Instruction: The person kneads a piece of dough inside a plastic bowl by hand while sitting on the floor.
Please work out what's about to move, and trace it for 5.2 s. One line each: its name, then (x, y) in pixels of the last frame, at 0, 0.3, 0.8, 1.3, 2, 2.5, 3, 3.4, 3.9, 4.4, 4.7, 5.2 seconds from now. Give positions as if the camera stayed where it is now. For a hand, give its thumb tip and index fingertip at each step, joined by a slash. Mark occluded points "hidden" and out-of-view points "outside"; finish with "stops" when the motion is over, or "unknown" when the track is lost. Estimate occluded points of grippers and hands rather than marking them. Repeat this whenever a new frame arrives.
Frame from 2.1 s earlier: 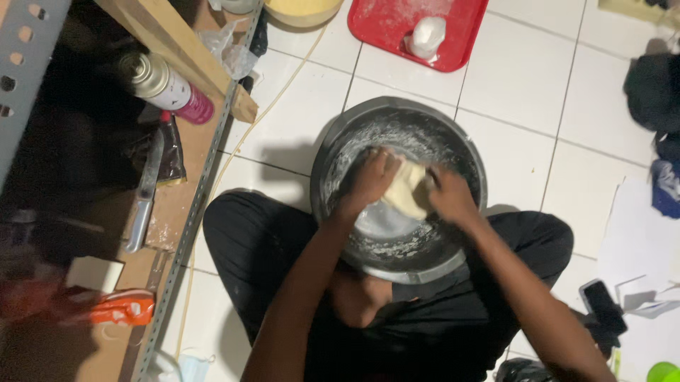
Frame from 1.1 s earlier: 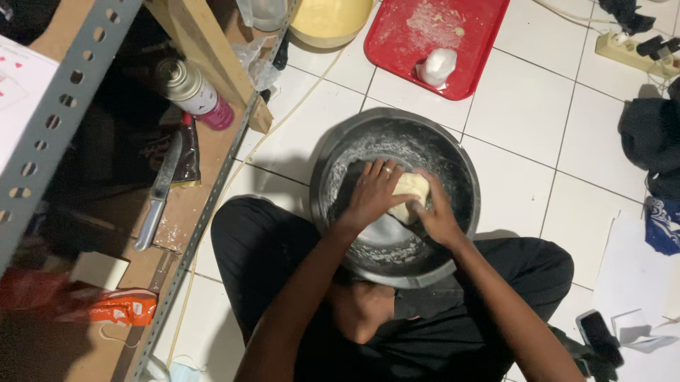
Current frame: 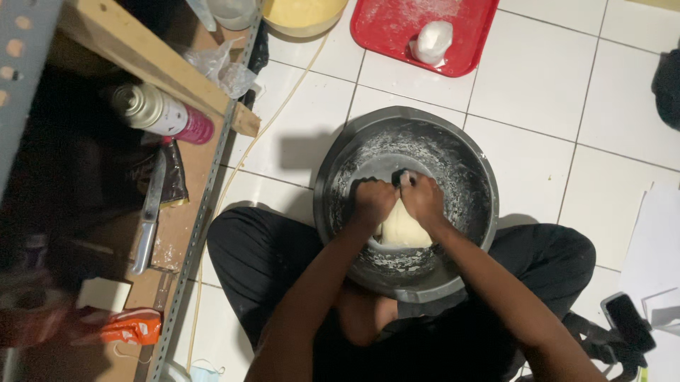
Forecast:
pale dough: (402, 225) (399, 229) (397, 254) (382, 211) (395, 216) (393, 214) (397, 248) (402, 248) (396, 236) (385, 244) (381, 240) (377, 210)
dark gray plastic bowl: (406, 203) (406, 203) (402, 206) (403, 201) (403, 201) (403, 201) (402, 203) (403, 202) (405, 202) (401, 205) (393, 199) (380, 177)
left hand: (397, 193)/(388, 194) (397, 197)/(392, 191) (398, 225)/(389, 229) (389, 196)/(381, 192) (410, 196)/(393, 195) (407, 191)/(392, 165) (408, 231)/(396, 224) (427, 239)/(400, 230) (406, 207)/(390, 202) (404, 233)/(388, 217) (381, 182)/(376, 182) (390, 142)/(389, 138)
right hand: (402, 173)/(404, 186) (397, 182)/(402, 186) (386, 225)/(392, 223) (383, 186)/(389, 185) (398, 183)/(399, 180) (404, 162)/(410, 157) (402, 208)/(412, 223) (400, 223)/(404, 223) (391, 178)/(399, 178) (390, 268)/(406, 227) (401, 249)/(405, 217) (378, 206)/(370, 175)

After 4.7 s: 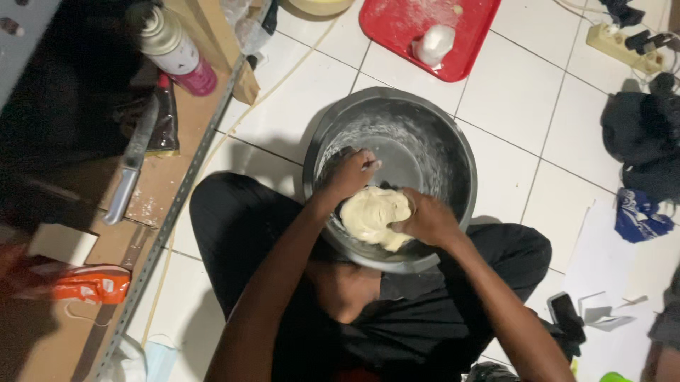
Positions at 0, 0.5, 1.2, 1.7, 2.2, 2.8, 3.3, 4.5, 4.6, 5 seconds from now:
pale dough: (375, 216) (376, 186) (366, 215) (366, 203) (366, 199) (386, 236) (384, 209) (391, 192) (395, 187) (387, 189)
dark gray plastic bowl: (390, 178) (380, 155) (382, 176) (382, 176) (387, 175) (397, 187) (400, 180) stops
left hand: (378, 162)/(372, 163) (398, 120)/(395, 119) (407, 214)/(399, 191) (398, 167)/(390, 159) (397, 149)/(384, 136) (416, 213)/(391, 181) (394, 175)/(387, 173) (367, 223)/(371, 190) (373, 214)/(375, 188) (369, 200)/(366, 180)
right hand: (394, 226)/(399, 197) (379, 180)/(372, 152) (366, 209)/(372, 199) (359, 189)/(367, 191) (360, 157)/(368, 168) (384, 221)/(377, 202) (386, 215)/(393, 187) (365, 189)/(377, 194) (425, 180)/(385, 202) (389, 193)/(370, 185)

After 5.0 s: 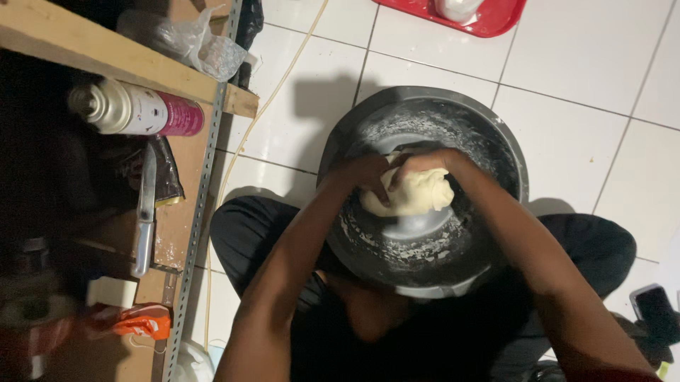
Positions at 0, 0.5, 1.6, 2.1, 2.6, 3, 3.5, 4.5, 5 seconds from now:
pale dough: (411, 190) (401, 197) (394, 187) (411, 200) (412, 191) (409, 179) (408, 182) (402, 201) (406, 167)
left hand: (392, 205)/(389, 178) (383, 197)/(382, 177) (388, 189)/(378, 166) (410, 151)/(399, 150) (411, 132)/(403, 142) (407, 116)/(402, 136) (420, 121)/(414, 135) (400, 143)/(385, 140) (423, 161)/(413, 126)
right hand: (412, 200)/(391, 187) (411, 261)/(410, 193) (384, 160)/(391, 145) (409, 160)/(416, 138) (413, 132)/(413, 147) (421, 116)/(417, 136) (424, 114)/(426, 129) (404, 197)/(414, 174) (415, 180)/(438, 133)

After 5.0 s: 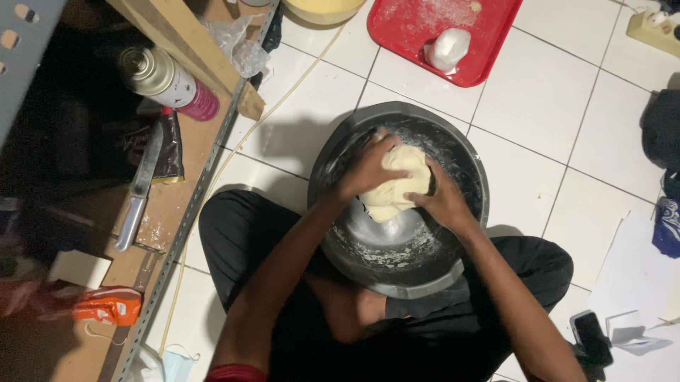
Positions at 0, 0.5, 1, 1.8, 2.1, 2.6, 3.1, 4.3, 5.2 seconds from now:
pale dough: (394, 183) (395, 204) (389, 222) (393, 217) (392, 209) (392, 196) (393, 191) (386, 206) (389, 253)
left hand: (410, 178)/(403, 148) (419, 182)/(410, 175) (398, 187)/(385, 175) (397, 179)/(392, 173) (394, 167)/(387, 167) (392, 153)/(387, 149) (394, 143)/(385, 152) (385, 184)/(380, 181) (401, 240)/(383, 244)
right hand: (402, 194)/(424, 157) (410, 205)/(401, 181) (391, 188)/(392, 186) (401, 180)/(405, 183) (400, 170)/(403, 173) (399, 154)/(402, 161) (405, 147)/(405, 157) (395, 188)/(403, 177) (387, 286)/(386, 229)

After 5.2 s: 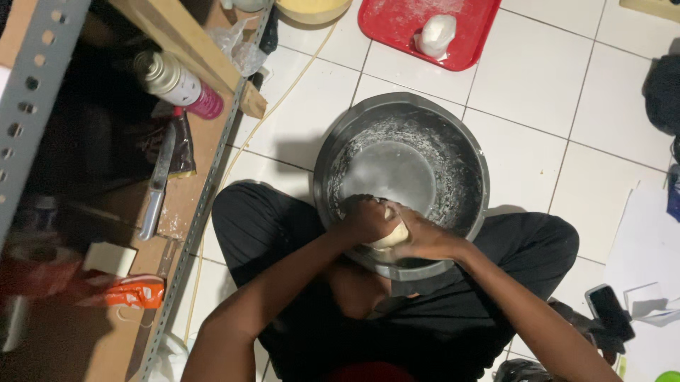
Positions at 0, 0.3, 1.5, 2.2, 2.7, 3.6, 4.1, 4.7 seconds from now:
pale dough: (388, 229) (387, 231) (405, 165) (392, 201) (389, 213) (395, 193) (397, 192) (398, 185)
dark gray plastic bowl: (401, 186) (400, 186) (400, 184) (400, 184) (400, 184) (400, 184) (400, 184) (409, 169)
left hand: (400, 218)/(383, 223) (406, 220)/(379, 224) (412, 180)/(397, 156) (380, 223)/(381, 211) (378, 242)/(377, 221) (387, 201)/(382, 192) (384, 187)/(388, 180) (385, 176)/(380, 146)
right hand: (385, 257)/(384, 207) (385, 257)/(393, 213) (420, 182)/(415, 162) (406, 225)/(396, 209) (399, 240)/(394, 224) (390, 195)/(394, 188) (388, 195)/(397, 189) (390, 193)/(403, 174)

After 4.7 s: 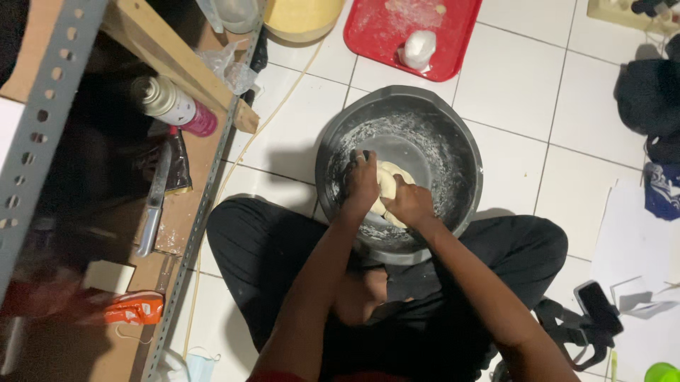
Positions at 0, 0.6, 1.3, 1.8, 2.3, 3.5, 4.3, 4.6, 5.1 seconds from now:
pale dough: (390, 191) (394, 189) (396, 200) (395, 201) (397, 219) (397, 195) (388, 218) (382, 238) (388, 230)
dark gray plastic bowl: (399, 175) (400, 172) (403, 174) (400, 182) (396, 192) stops
left hand: (377, 184)/(370, 155) (376, 176)/(381, 159) (390, 194)/(379, 162) (383, 194)/(383, 172) (385, 204)/(389, 208) (401, 177)/(374, 172) (396, 233)/(388, 220) (409, 221)/(405, 202) (420, 216)/(411, 201)
right hand: (383, 199)/(394, 180) (384, 213)/(396, 196) (382, 209)/(405, 174) (401, 196)/(393, 176) (411, 211)/(392, 197) (371, 205)/(369, 212) (363, 183)/(358, 178) (369, 240)/(376, 223) (379, 225)/(384, 208)

